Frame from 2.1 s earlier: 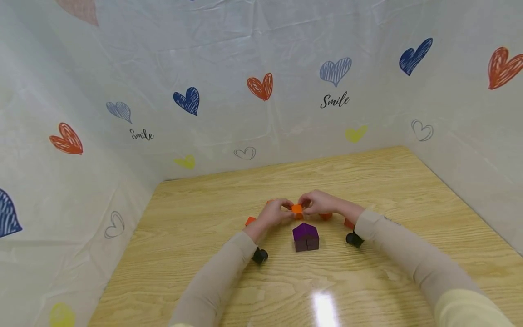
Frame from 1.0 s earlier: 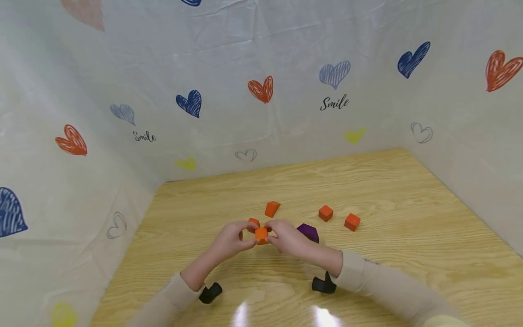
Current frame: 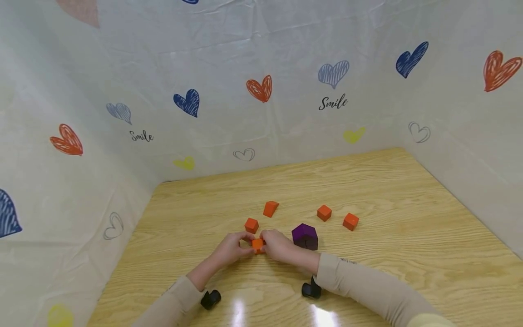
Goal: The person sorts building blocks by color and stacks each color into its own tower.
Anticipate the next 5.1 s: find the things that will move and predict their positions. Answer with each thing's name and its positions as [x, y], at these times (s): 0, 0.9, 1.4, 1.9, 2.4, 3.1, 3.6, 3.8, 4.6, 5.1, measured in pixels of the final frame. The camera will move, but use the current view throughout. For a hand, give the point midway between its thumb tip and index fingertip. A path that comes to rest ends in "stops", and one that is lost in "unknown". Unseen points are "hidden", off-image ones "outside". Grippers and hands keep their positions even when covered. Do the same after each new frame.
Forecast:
orange cube: [351, 222] [351, 222] [351, 222] [351, 222] [350, 221] [348, 222] [344, 225] [344, 225] [336, 203] [304, 210]
right hand: [257, 248] [253, 241] [314, 191] [349, 212] [351, 222] [348, 223] [345, 227] [345, 227] [338, 203] [307, 211]

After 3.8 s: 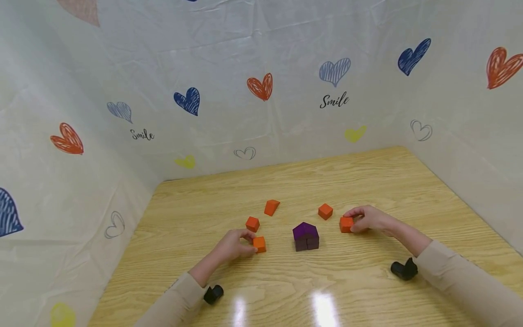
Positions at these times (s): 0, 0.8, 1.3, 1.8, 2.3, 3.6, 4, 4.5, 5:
orange cube: [346, 224] [337, 202] [305, 209] [272, 229] [264, 245] stops
left hand: [254, 247] [249, 247] [246, 249] [245, 249] [245, 249] [246, 251] [246, 251] [245, 247] [240, 224]
right hand: [347, 226] [339, 203] [308, 210] [272, 231] [262, 246] stops

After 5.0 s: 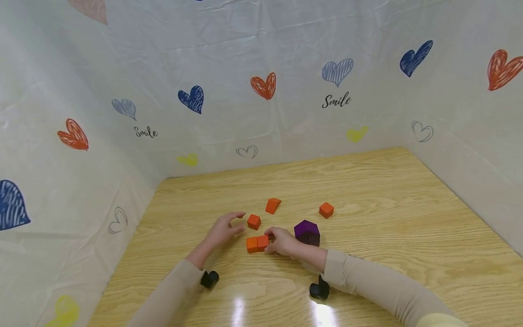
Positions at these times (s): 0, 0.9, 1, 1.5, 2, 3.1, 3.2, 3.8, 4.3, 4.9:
orange cube: [254, 222] [254, 221] [254, 221] [250, 224] [248, 233] [250, 238] stops
left hand: [242, 222] [251, 222] [250, 222] [246, 226] [244, 235] [246, 241] [247, 242] [248, 245] stops

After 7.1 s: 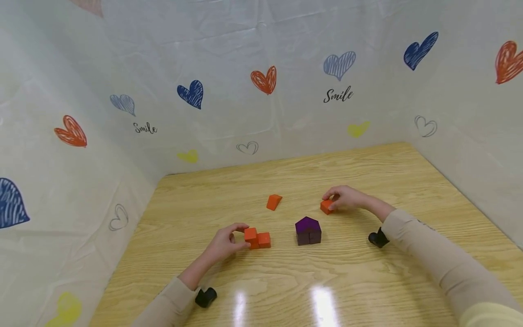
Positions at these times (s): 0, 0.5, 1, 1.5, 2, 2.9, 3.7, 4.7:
orange cube: [327, 206] [328, 205] [330, 201] [313, 189] [285, 205] [263, 235] stops
right hand: [325, 205] [326, 205] [329, 200] [312, 188] [283, 204] [258, 236] [264, 243] [264, 243]

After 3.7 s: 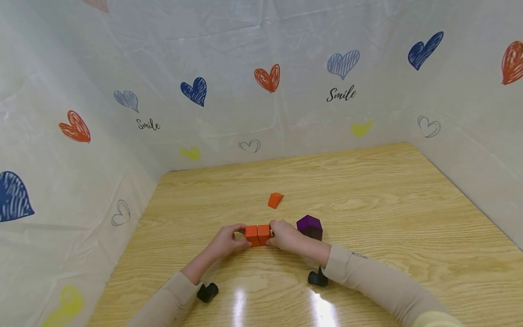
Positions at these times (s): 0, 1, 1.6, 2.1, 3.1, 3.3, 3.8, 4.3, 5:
orange triangular block: [275, 200] [275, 200] [275, 200] [275, 200] [277, 200] [276, 198] [272, 191] [262, 192] [255, 215]
left hand: [249, 240] [249, 239] [249, 240] [249, 204] [273, 197] [273, 198] [268, 191] [258, 192] [250, 217]

